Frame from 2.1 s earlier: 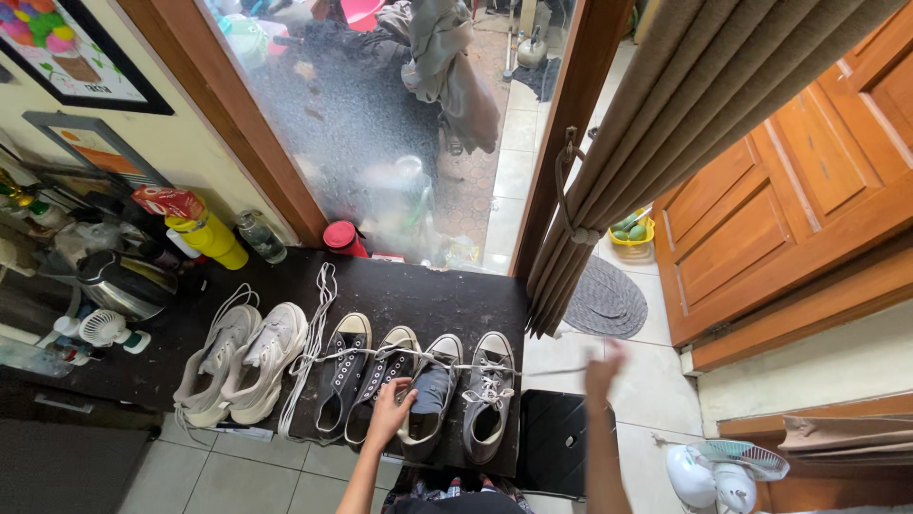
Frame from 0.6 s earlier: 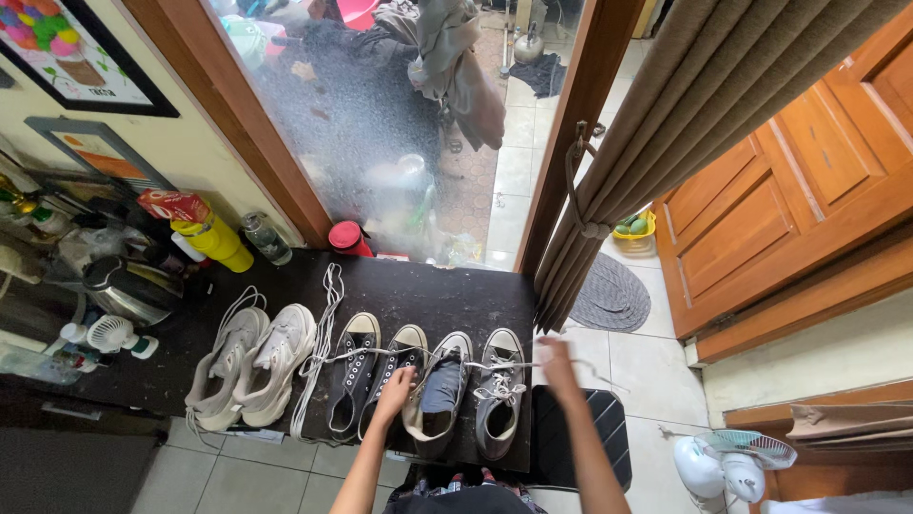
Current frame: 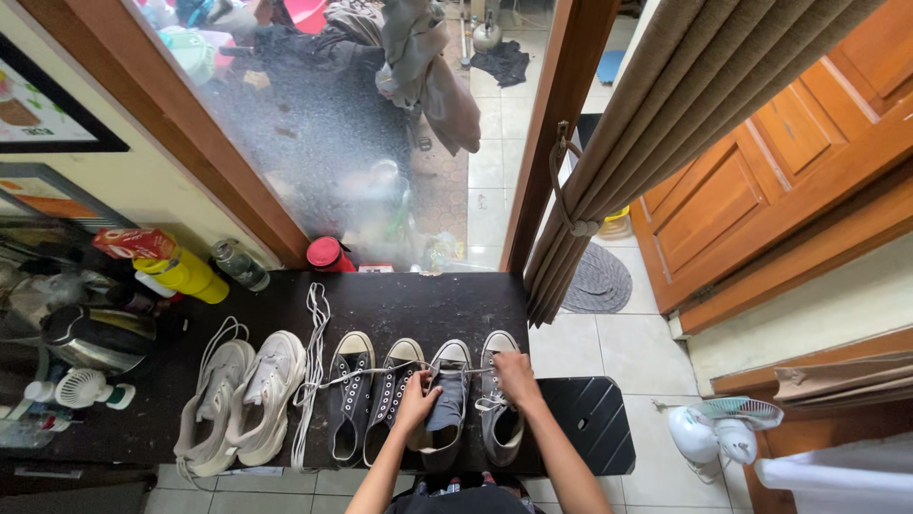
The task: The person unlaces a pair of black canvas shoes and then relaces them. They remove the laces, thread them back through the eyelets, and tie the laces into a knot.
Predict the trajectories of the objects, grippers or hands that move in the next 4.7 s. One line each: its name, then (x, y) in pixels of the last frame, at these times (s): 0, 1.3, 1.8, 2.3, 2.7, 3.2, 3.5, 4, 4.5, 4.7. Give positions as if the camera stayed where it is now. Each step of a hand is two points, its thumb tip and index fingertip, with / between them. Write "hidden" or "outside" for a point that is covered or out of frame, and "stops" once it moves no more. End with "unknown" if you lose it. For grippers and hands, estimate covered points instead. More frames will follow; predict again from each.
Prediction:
white shoelace: (454, 370) (446, 370) (433, 381) (400, 408) (391, 459) outside outside outside outside outside
left hand: (446, 381)/(430, 363) (365, 321)/(374, 322) (282, 249)/(297, 254) (283, 205)/(306, 210) (257, 210)/(291, 218) (266, 279)/(293, 263) (266, 372)/(284, 347) (237, 394)/(261, 372) (200, 385)/(229, 358) (284, 407)/(297, 378)
right hand: (494, 366)/(495, 362) (516, 348)/(516, 348) (507, 274)/(506, 270) (477, 263)/(474, 254) (502, 265)/(503, 261) (489, 347)/(471, 308) (420, 338)/(409, 328) (338, 383)/(322, 373) (387, 345)/(367, 323) (352, 363)/(334, 334)

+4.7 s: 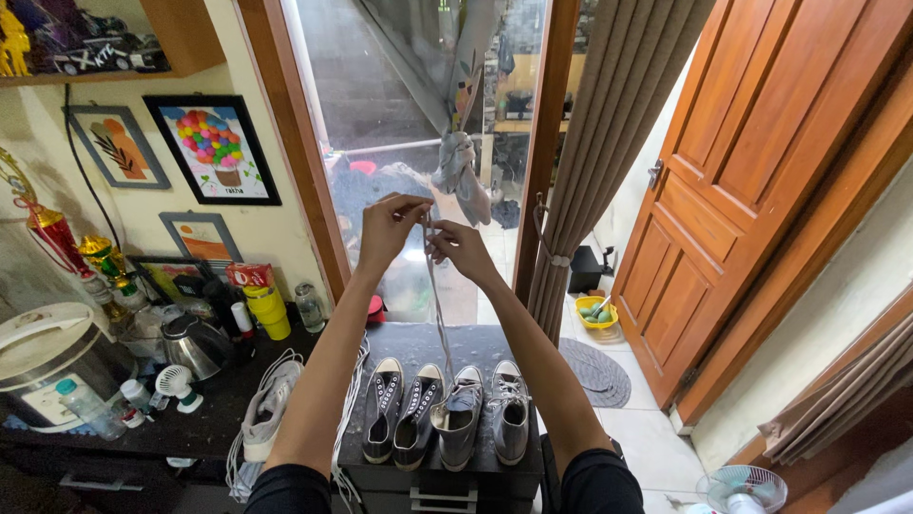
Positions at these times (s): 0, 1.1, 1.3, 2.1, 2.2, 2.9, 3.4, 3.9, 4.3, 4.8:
white shoelace: (442, 336) (462, 391) (464, 393) (466, 396) (467, 394) (470, 314) (483, 336) (482, 339) (473, 337) (468, 392)
left hand: (424, 206)/(428, 200) (448, 384)/(450, 374) (457, 383)/(455, 379) (456, 372)/(453, 373) (440, 353)/(445, 349) (458, 214)/(463, 198) (473, 172)/(475, 152) (466, 198)/(473, 184) (454, 206)/(461, 192) (356, 277)/(361, 264)
right hand: (433, 239)/(426, 230) (485, 371)/(488, 371) (472, 399)/(487, 392) (479, 384)/(495, 386) (489, 364)/(495, 368) (484, 226)/(484, 223) (490, 203)/(493, 202) (468, 218)/(476, 215) (457, 239)/(454, 235) (468, 343)/(465, 345)

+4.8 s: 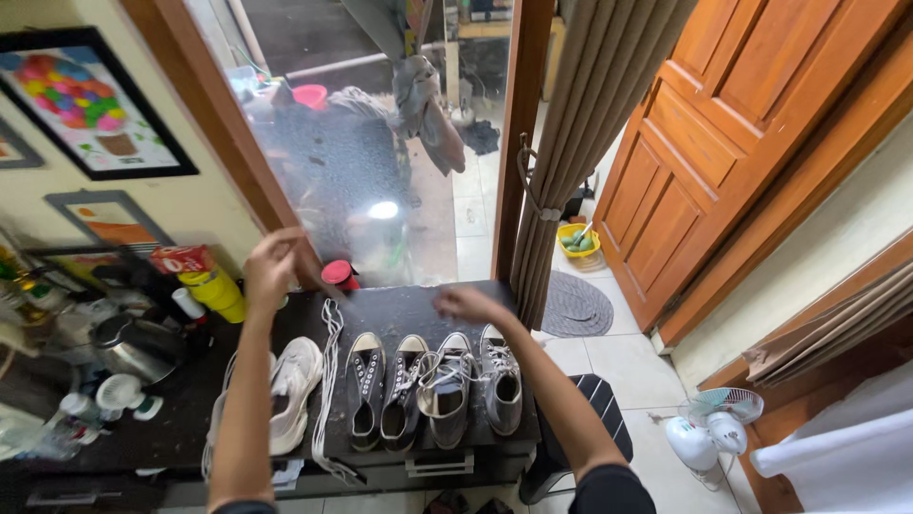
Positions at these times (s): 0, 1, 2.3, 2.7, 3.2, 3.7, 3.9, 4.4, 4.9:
white shoelace: (439, 367) (445, 354) (471, 329) (465, 343) (461, 337) (456, 353) (450, 352) (443, 358) (442, 357)
left hand: (294, 252)/(297, 236) (441, 371)/(444, 361) (449, 346)/(456, 340) (455, 357)/(457, 374) (411, 347)/(417, 358) (446, 365)/(442, 354) (445, 363)/(443, 356) stops
right hand: (437, 306)/(435, 307) (453, 359)/(454, 357) (490, 333)/(483, 345) (510, 338)/(514, 354) (546, 324)/(546, 339) (514, 297)/(505, 307) (456, 344)/(455, 344) (446, 366)/(450, 364) (444, 362)/(450, 364)

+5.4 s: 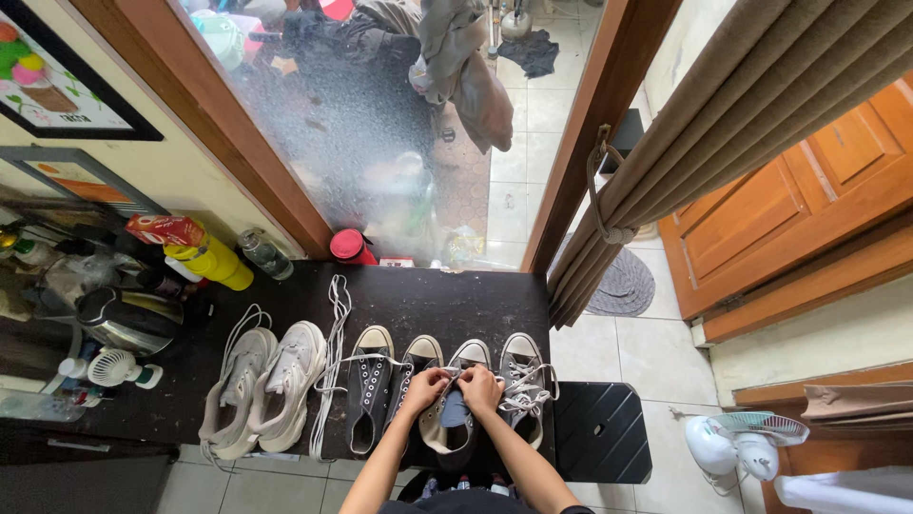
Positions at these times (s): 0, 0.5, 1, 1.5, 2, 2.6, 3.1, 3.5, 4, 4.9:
white shoelace: (455, 371) (453, 369) (431, 368) (414, 382) (439, 385) (440, 378) (450, 365) (452, 366) stops
left hand: (453, 375)/(454, 370) (438, 371)/(434, 369) (344, 355)/(349, 354) (301, 393)/(338, 385) (426, 388)/(433, 409) (407, 410)/(401, 426) (445, 374)/(448, 368) (449, 365)/(446, 367) (451, 374)/(451, 368) (453, 373)/(447, 376)
right hand: (457, 378)/(461, 378) (463, 386)/(462, 374) (466, 380)/(465, 360) (413, 395)/(416, 395) (379, 479)/(371, 484) (464, 401)/(465, 397) (466, 374)/(462, 365) (457, 374)/(461, 371) (458, 371)/(462, 369) (470, 377)/(477, 361)

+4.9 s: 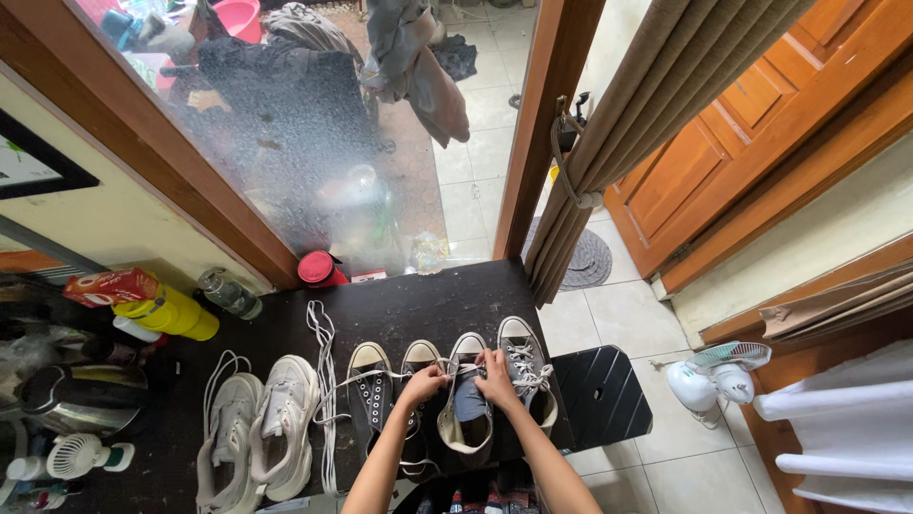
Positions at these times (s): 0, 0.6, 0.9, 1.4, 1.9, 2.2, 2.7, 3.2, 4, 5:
white shoelace: (458, 368) (459, 366) (459, 367) (459, 368) (440, 378) (422, 395) (430, 385) (461, 373) (494, 370) (504, 383)
left hand: (455, 376)/(448, 380) (454, 363)/(449, 371) (452, 369)/(445, 370) (449, 372)/(442, 376) (418, 390)/(420, 400) (383, 417)/(391, 428) (361, 412)/(368, 420) (358, 399)/(355, 400) (511, 368)/(530, 365) (523, 396)/(541, 398)
right hand: (472, 375)/(476, 358) (479, 374)/(477, 363) (480, 372)/(482, 363) (481, 371)/(483, 363) (457, 357)/(458, 351) (434, 363)/(431, 354) (449, 345)/(443, 351) (542, 362)/(529, 367) (619, 372)/(600, 391) (638, 297)/(614, 303)

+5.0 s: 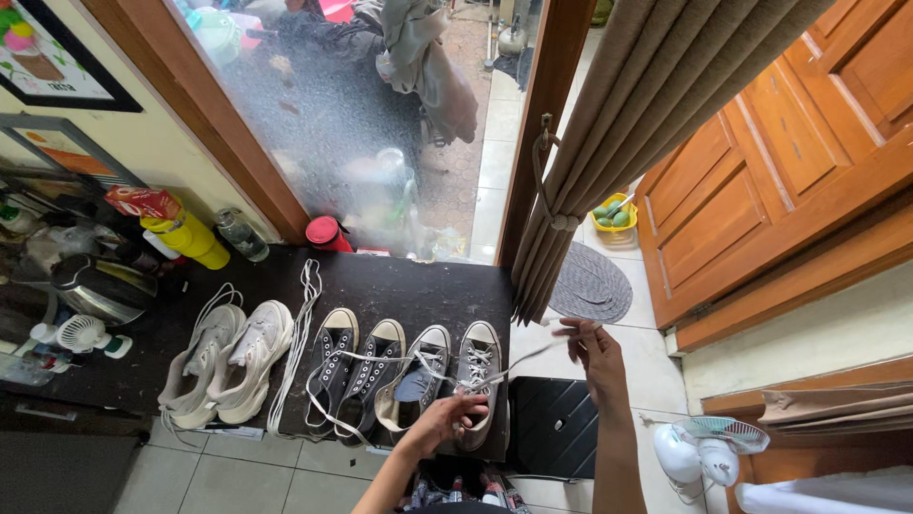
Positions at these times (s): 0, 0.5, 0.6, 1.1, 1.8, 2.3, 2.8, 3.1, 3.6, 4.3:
white shoelace: (439, 371) (430, 357) stops
left hand: (460, 391)/(481, 400) (418, 373)/(425, 370) (416, 368)/(423, 364) (433, 365)/(439, 356) (438, 359)/(449, 364) (466, 383)/(462, 381) (423, 372)/(424, 362) (428, 368)/(431, 360) stops
right hand: (585, 322)/(563, 323) (505, 342)/(495, 347) (492, 344)/(483, 348) (450, 356)/(446, 354) (452, 386)/(449, 391) (458, 345)/(448, 353) (445, 364)/(448, 360) (440, 363)/(445, 361) (439, 368)/(446, 363) (437, 367)/(439, 358)

